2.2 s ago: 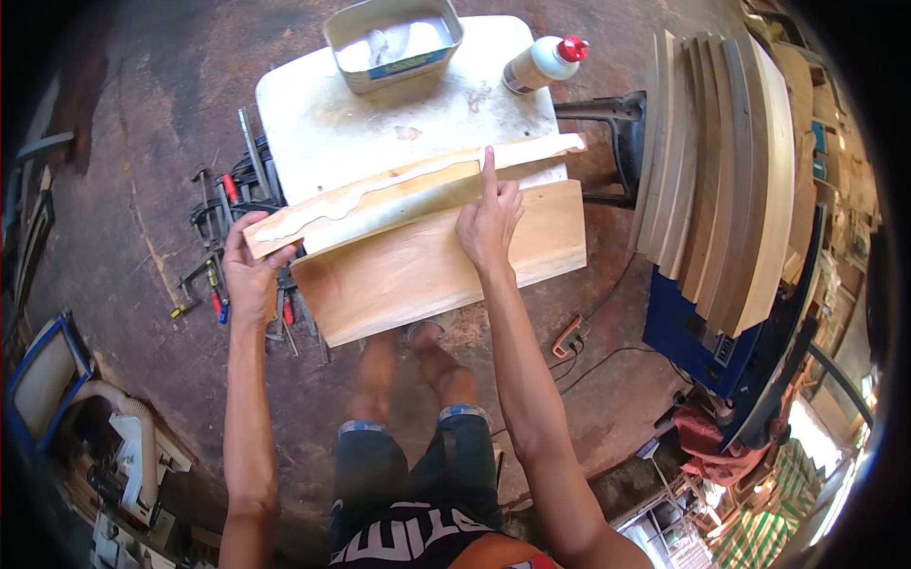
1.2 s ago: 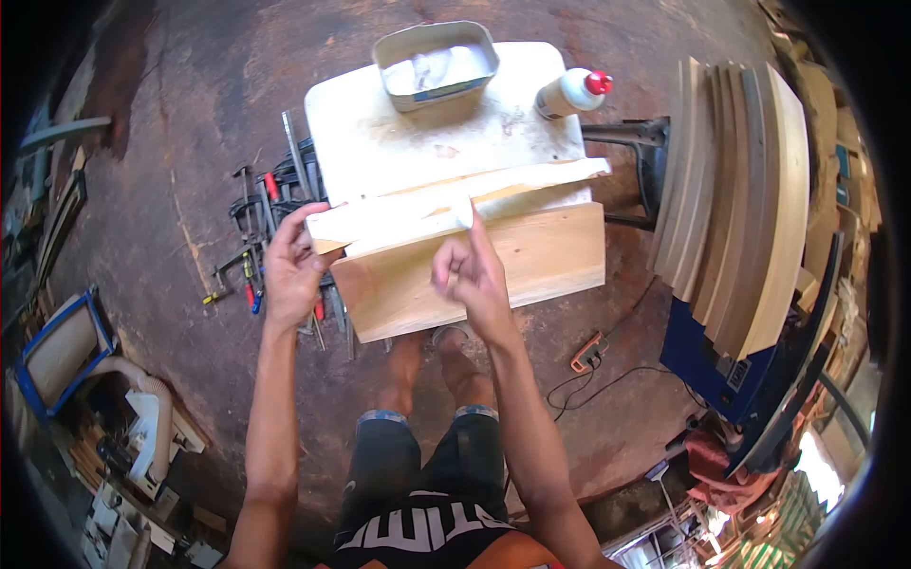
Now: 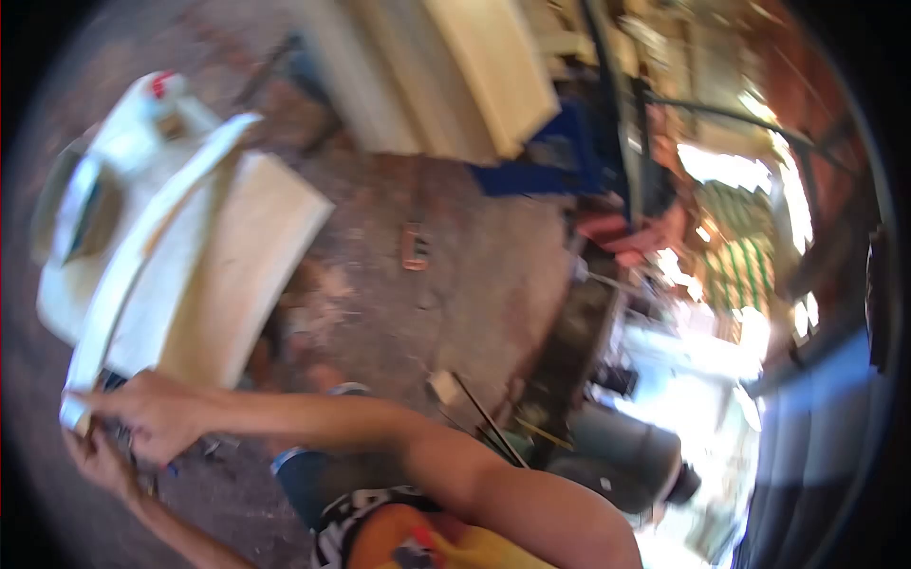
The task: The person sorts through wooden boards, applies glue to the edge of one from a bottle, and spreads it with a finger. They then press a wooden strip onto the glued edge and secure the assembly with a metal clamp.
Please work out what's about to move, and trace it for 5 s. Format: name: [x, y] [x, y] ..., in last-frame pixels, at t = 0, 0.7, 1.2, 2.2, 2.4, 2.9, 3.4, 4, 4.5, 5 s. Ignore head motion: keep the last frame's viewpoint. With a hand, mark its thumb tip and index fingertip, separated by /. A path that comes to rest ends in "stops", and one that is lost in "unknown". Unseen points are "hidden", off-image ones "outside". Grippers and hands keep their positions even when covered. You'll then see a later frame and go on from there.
narrow wooden strip: [147, 235] [143, 240] [145, 245] [811, 112] [807, 95] hidden hidden hidden hidden hidden
right hand: [143, 434]/[80, 384] [157, 399]/[103, 370] [223, 218]/[201, 163] [649, 135]/[708, 53] [676, 117]/[723, 59] [776, 106]/[827, 107] unknown

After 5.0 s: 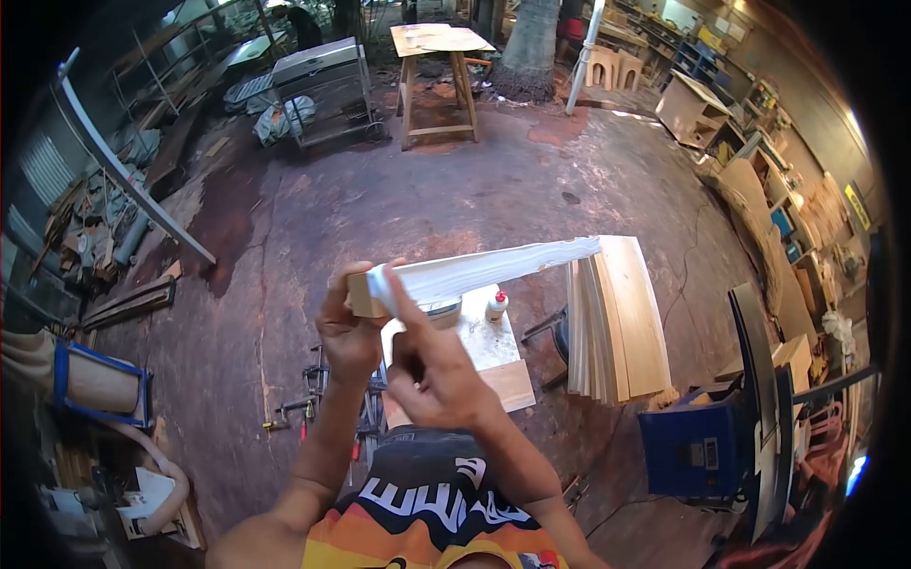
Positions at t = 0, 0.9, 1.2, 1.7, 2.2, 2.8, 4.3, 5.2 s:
narrow wooden strip: [481, 269] [452, 270] [456, 276] [460, 285] [456, 292] [447, 283] [434, 301] [437, 297]
left hand: [379, 318]/[357, 266] [376, 313]/[356, 266] [363, 315]/[342, 273] [292, 343]/[278, 290] [268, 372]/[257, 308] [223, 389]/[220, 334] [253, 373]/[239, 321] [278, 361]/[267, 308]
right hand: [399, 372]/[396, 270] [419, 346]/[437, 265] [425, 342]/[427, 264] [534, 317]/[548, 269] [514, 323]/[525, 262] [578, 304]/[598, 254] [477, 354]/[488, 288] [450, 355]/[471, 292]

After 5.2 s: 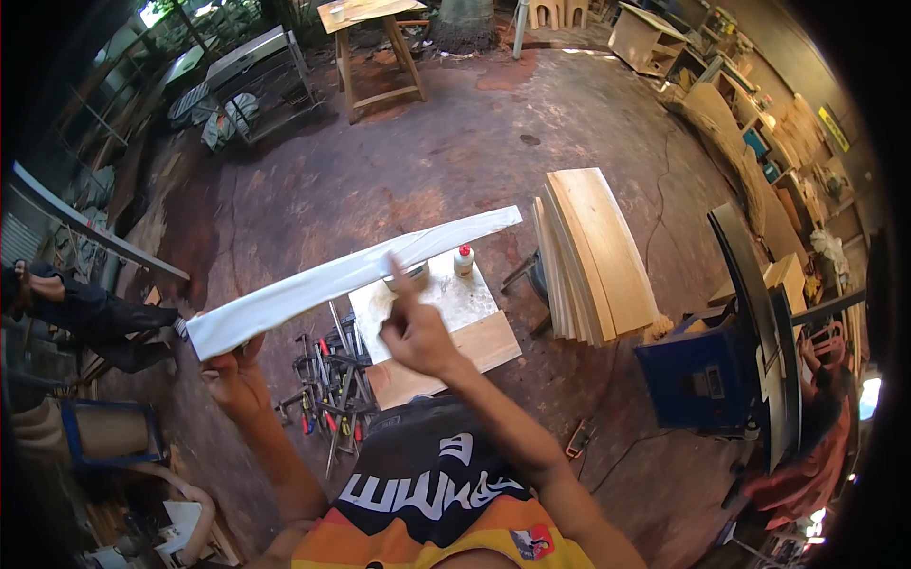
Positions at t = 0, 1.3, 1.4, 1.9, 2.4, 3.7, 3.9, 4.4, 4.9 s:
narrow wooden strip: [363, 267] [363, 238] [353, 249] [340, 248] [345, 236] [328, 284] [333, 314] [386, 305] [415, 318]
left hand: [217, 366]/[202, 318] [184, 377]/[173, 319] [179, 388]/[170, 327] [180, 381]/[169, 328] [164, 376]/[156, 330] [173, 362]/[167, 326] [191, 354]/[189, 320] [263, 310]/[283, 310] [337, 339]/[341, 339]
right hand: [391, 325]/[395, 255] [465, 270]/[503, 179] [460, 279]/[496, 198] [495, 251]/[522, 183] [514, 237]/[530, 156] [543, 202]/[497, 214] [523, 255]/[493, 271] [527, 265]/[517, 269] [491, 280]/[490, 279]

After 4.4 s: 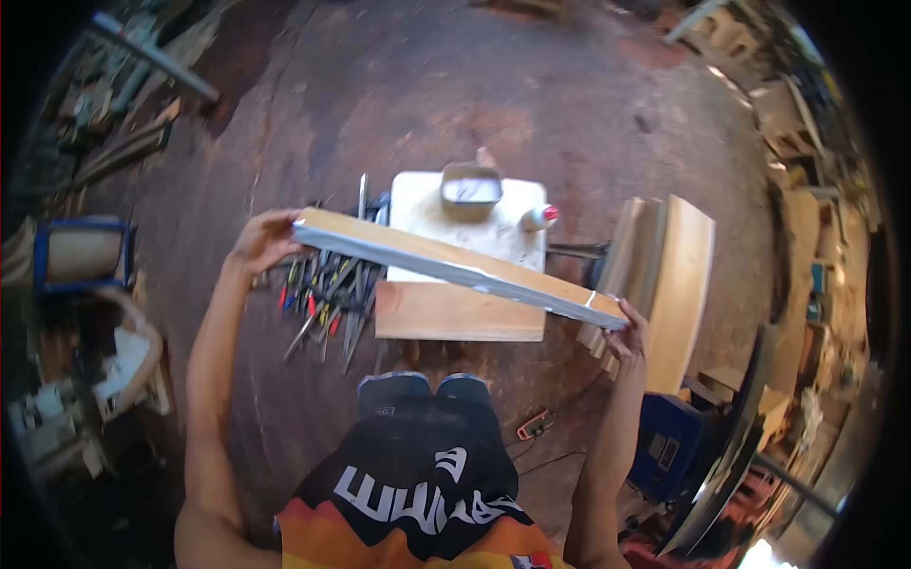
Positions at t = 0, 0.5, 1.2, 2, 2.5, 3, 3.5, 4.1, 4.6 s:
narrow wooden strip: [463, 266] [458, 260] [457, 275] stops
left hand: [289, 204]/[318, 211] [362, 241]/[366, 240] [369, 261]/[366, 258] [374, 271]/[373, 267] [371, 278]/[369, 274] [369, 279]/[368, 274] [367, 280]/[367, 274] [365, 280]/[368, 275] [351, 297]/[350, 287]
right hand: [626, 298]/[611, 292] [556, 255]/[554, 252] [545, 266]/[548, 261] [548, 278]/[550, 273] [553, 284]/[552, 278] [553, 286]/[552, 280] [551, 286]/[553, 279] [554, 283]/[553, 279] [544, 278]/[549, 269]

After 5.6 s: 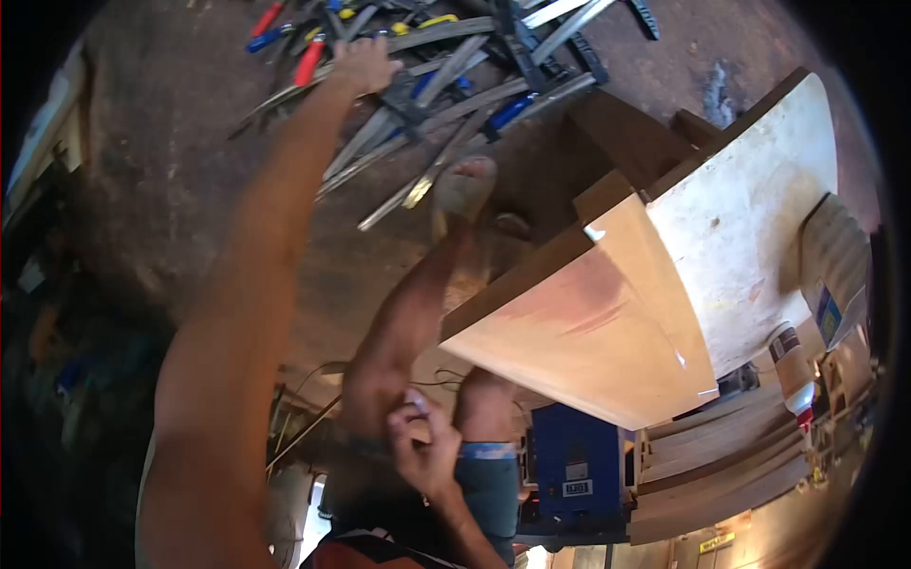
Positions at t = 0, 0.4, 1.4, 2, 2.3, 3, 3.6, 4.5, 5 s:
metal bar clamp with blue handle: [406, 41] [365, 65] [168, 217] hidden outside [630, 484] [631, 424] [619, 422] [626, 426]
left hand: [400, 64]/[379, 43] [344, 50]/[342, 45] [112, 243]/[195, 161] unknown
right hand: [395, 421]/[411, 394] [429, 418]/[442, 395] [469, 532]/[495, 506] outside outside [575, 495]/[557, 487] [588, 440]/[570, 434] [585, 438]/[568, 425] [609, 440]/[594, 429]

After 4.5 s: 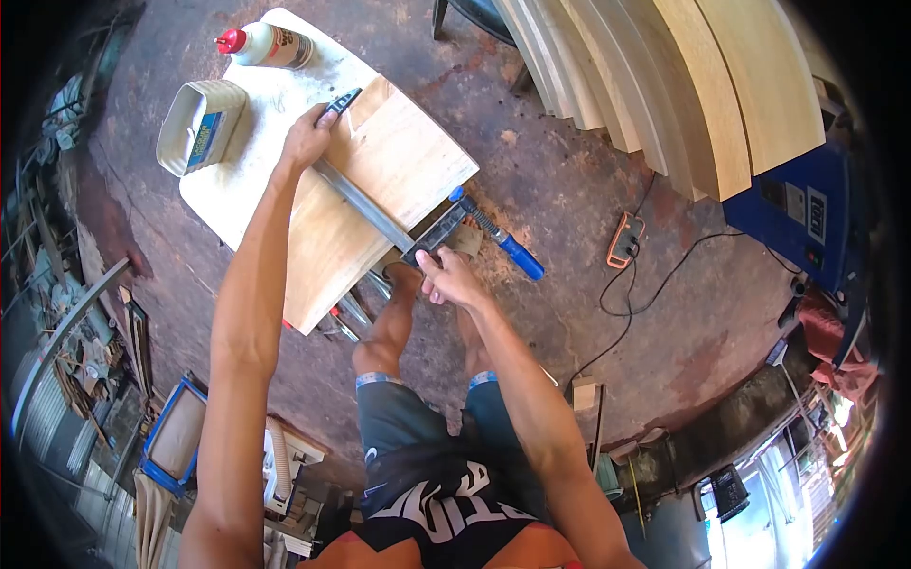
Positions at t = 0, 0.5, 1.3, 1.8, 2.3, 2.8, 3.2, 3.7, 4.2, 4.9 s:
metal bar clamp with blue handle: [387, 228] [385, 222] [384, 222] [374, 248] [350, 298] [361, 319] [409, 326] [407, 312] [421, 319] [418, 331]
left hand: [331, 112]/[331, 106] [328, 112]/[327, 109] [335, 109]/[323, 121] [322, 131]/[302, 114] [312, 138]/[284, 140] [265, 98]/[302, 103] [317, 91]/[343, 111] [307, 100]/[342, 116] [301, 139]/[274, 129] [215, 197]/[201, 204]
right hand: [419, 259]/[427, 266] [412, 236]/[418, 244] [401, 258]/[403, 255] [396, 281]/[402, 271] [372, 347]/[378, 339] [389, 376]/[392, 372] [438, 397]/[442, 396] [443, 386]/[436, 378] [452, 389]/[453, 399] [445, 410]/[449, 417]

